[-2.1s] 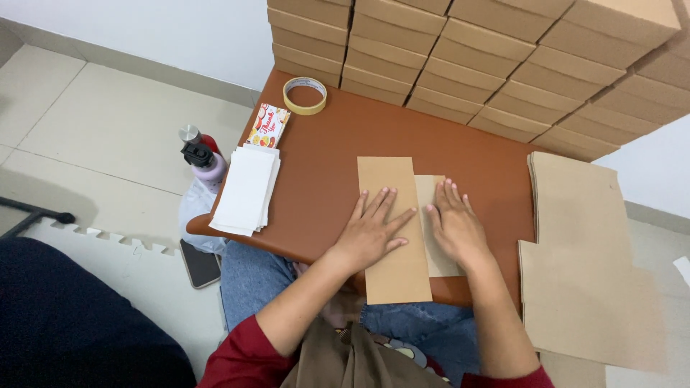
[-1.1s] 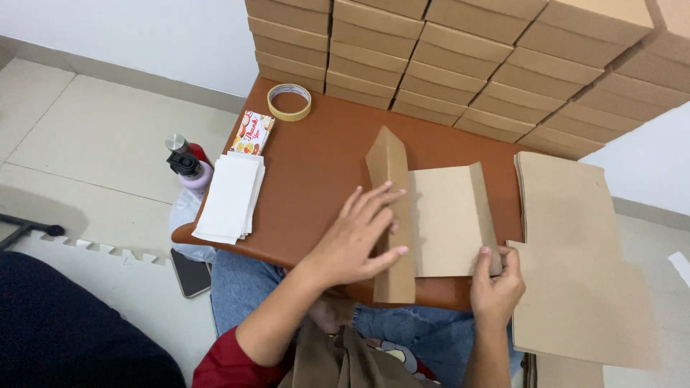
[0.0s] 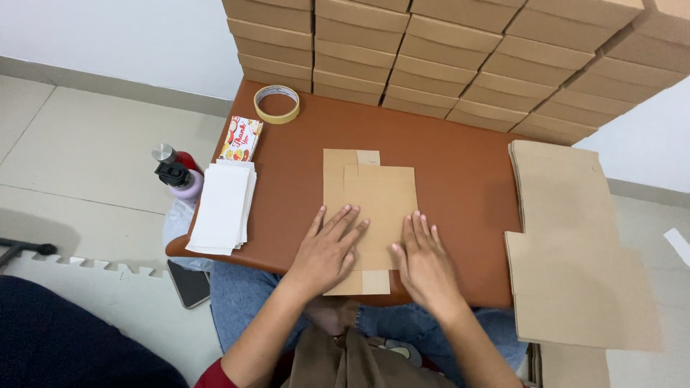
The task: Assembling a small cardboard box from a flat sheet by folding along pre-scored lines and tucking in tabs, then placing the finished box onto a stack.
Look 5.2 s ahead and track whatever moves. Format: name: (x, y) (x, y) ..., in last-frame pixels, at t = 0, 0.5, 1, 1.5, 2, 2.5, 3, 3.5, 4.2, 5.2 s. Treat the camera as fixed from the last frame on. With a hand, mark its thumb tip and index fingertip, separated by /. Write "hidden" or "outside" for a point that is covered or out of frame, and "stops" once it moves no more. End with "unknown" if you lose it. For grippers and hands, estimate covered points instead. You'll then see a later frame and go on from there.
brown cardboard box blank: (369, 219) (369, 220) (370, 224) (384, 206) (410, 200) (411, 207) (404, 216) (399, 215) (395, 203) (396, 203)
left hand: (349, 251)/(367, 225) (351, 251)/(367, 225) (358, 246)/(345, 201) (354, 261)/(351, 220) (417, 281)/(406, 231) (428, 279)/(432, 269) (414, 299)/(420, 291) (404, 313)/(409, 279) (370, 318)/(360, 284) (374, 269)/(323, 229)
right hand: (396, 245)/(407, 219) (390, 227)/(410, 197) (383, 301)/(403, 236) (457, 213)/(451, 216) (460, 280)/(472, 248) (482, 282)/(473, 277) (458, 313)/(469, 287) (417, 318)/(422, 275) (412, 304)/(413, 278) (420, 285)/(458, 251)

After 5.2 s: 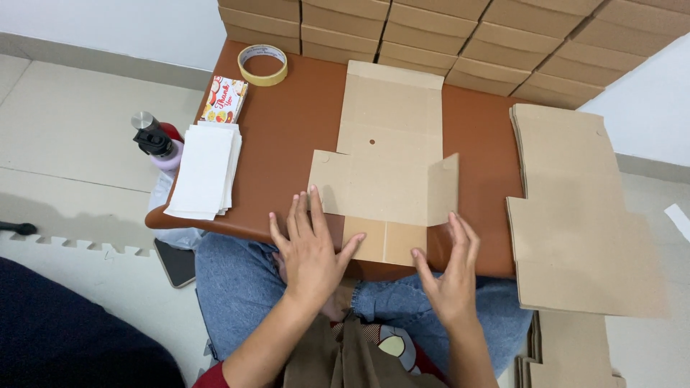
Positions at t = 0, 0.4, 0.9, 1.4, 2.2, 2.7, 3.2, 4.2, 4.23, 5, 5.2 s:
brown cardboard box blank: (389, 165) (390, 161) (388, 161) (388, 158) (389, 153) (391, 154) (389, 156) (399, 186) (399, 185) (397, 189) (396, 190)
left hand: (365, 235)/(312, 192) (360, 237)/(356, 191) (365, 233)/(361, 180) (367, 234)/(358, 154) (379, 146)/(355, 116) (381, 140)/(371, 113) (398, 118)/(371, 91) (366, 150)/(347, 137) (368, 148)/(347, 136) (371, 151)/(347, 125) (352, 133)/(350, 128)
right hand: (414, 251)/(453, 214) (412, 258)/(403, 222) (420, 225)/(412, 193) (414, 189)/(412, 168) (416, 148)/(428, 124) (417, 151)/(415, 124) (398, 121)/(415, 103) (388, 138)/(395, 124) (388, 137)/(396, 123) (376, 135)/(385, 105) (392, 110)/(383, 106)

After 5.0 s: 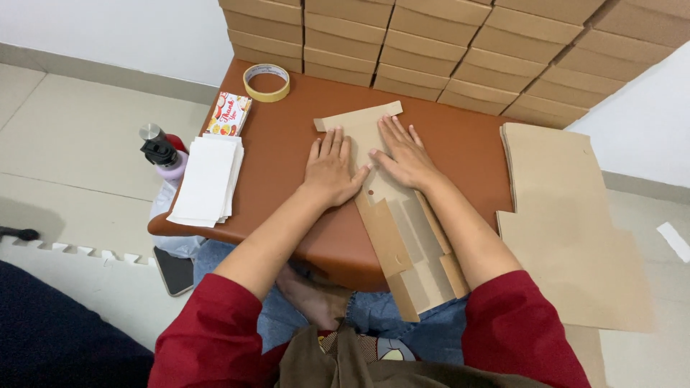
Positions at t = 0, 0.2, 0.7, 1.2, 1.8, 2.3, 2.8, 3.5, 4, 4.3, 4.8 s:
brown cardboard box blank: (392, 205) (392, 206) (390, 204) (394, 203) (383, 172) (390, 170) (386, 172) (387, 174) (392, 174) (391, 178) (406, 180)
left hand: (367, 167)/(345, 143) (350, 151)/(348, 145) (343, 153)/(328, 114) (347, 152)/(327, 129) (377, 211)/(368, 177) (410, 237)/(412, 238) (426, 245)/(424, 253) (428, 246)/(418, 254) (428, 261)/(432, 239) (418, 250)/(424, 261) (365, 256)/(369, 238)
right hand: (373, 152)/(381, 124) (388, 129)/(379, 125) (389, 136)/(386, 102) (385, 113)/(378, 91) (473, 268)/(478, 234) (470, 244)/(471, 246) (440, 239)/(441, 240) (447, 239)/(445, 250) (444, 244)/(441, 246) (482, 216)/(450, 214) (436, 243)/(435, 244)

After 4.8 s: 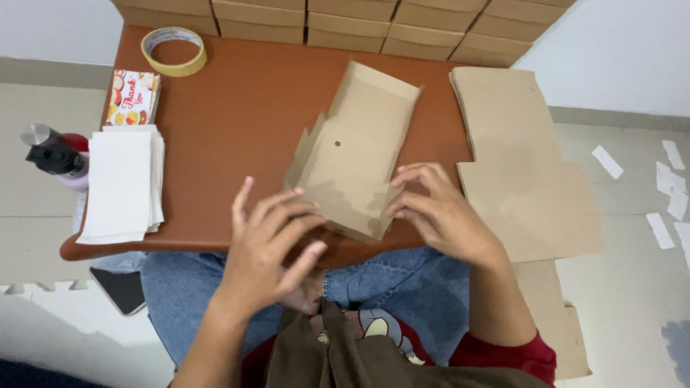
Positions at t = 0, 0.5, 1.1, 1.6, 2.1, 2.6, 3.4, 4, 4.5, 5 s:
brown cardboard box blank: (356, 151) (350, 153) (345, 154) (345, 154) (346, 153) (340, 149) (332, 151) (353, 161) (349, 161) (344, 163)
left hand: (322, 242)/(324, 221) (316, 230)/(315, 225) (314, 220)/(315, 221) (314, 217)/(312, 218) (315, 216)/(316, 216) (319, 230)/(315, 218) (295, 214)/(293, 196) (319, 210)/(316, 213) (338, 215)/(336, 225) (336, 214)/(336, 228)
right hand: (397, 213)/(396, 215) (345, 222)/(348, 214) (330, 220)/(333, 236) (328, 220)/(330, 233) (328, 218)/(329, 231) (326, 213)/(326, 223) (377, 192)/(372, 167) (374, 204)/(373, 203) (356, 208)/(357, 206) (358, 209)/(357, 209)

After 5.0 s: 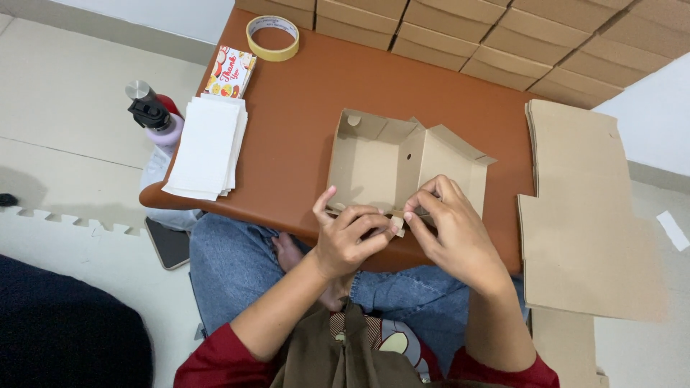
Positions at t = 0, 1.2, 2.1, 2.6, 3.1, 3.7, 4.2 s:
brown cardboard box blank: (408, 170) (406, 174) (403, 175) (394, 173) (406, 158) (428, 177) (405, 177)
left hand: (390, 219)/(387, 233) (389, 227)/(384, 238) (398, 219)/(395, 214) (403, 225)/(402, 211) (360, 222)/(371, 209) (367, 194)/(383, 191) (391, 219)/(392, 216)
right hand: (412, 218)/(411, 218) (409, 220)/(405, 219) (408, 208)/(400, 209) (426, 222)/(420, 214) (455, 205)/(451, 173) (409, 269)/(431, 271) (421, 239)/(417, 233)

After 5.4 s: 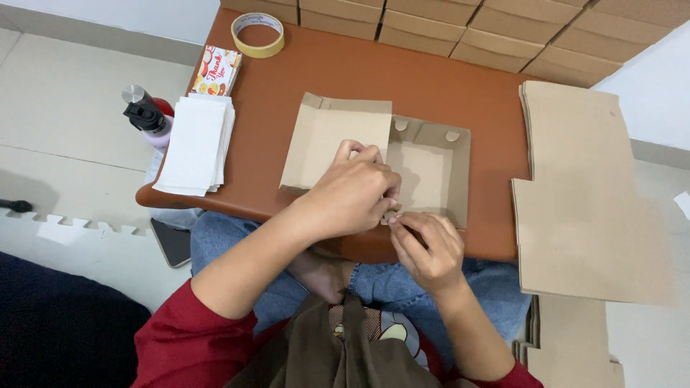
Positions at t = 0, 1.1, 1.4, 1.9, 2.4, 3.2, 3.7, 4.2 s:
left hand: (390, 203)/(387, 203) (392, 220)/(381, 203) (375, 209)/(378, 195) (360, 222)/(372, 183) (305, 213)/(308, 210) (345, 224)/(338, 222) (351, 221)/(351, 217) (349, 221)/(349, 218)
right hand: (395, 218)/(394, 227) (402, 209)/(403, 208) (393, 212)/(393, 205) (398, 211)/(393, 209) (419, 204)/(413, 191) (371, 217)/(370, 224) (365, 221)/(366, 236) (364, 221)/(365, 234)

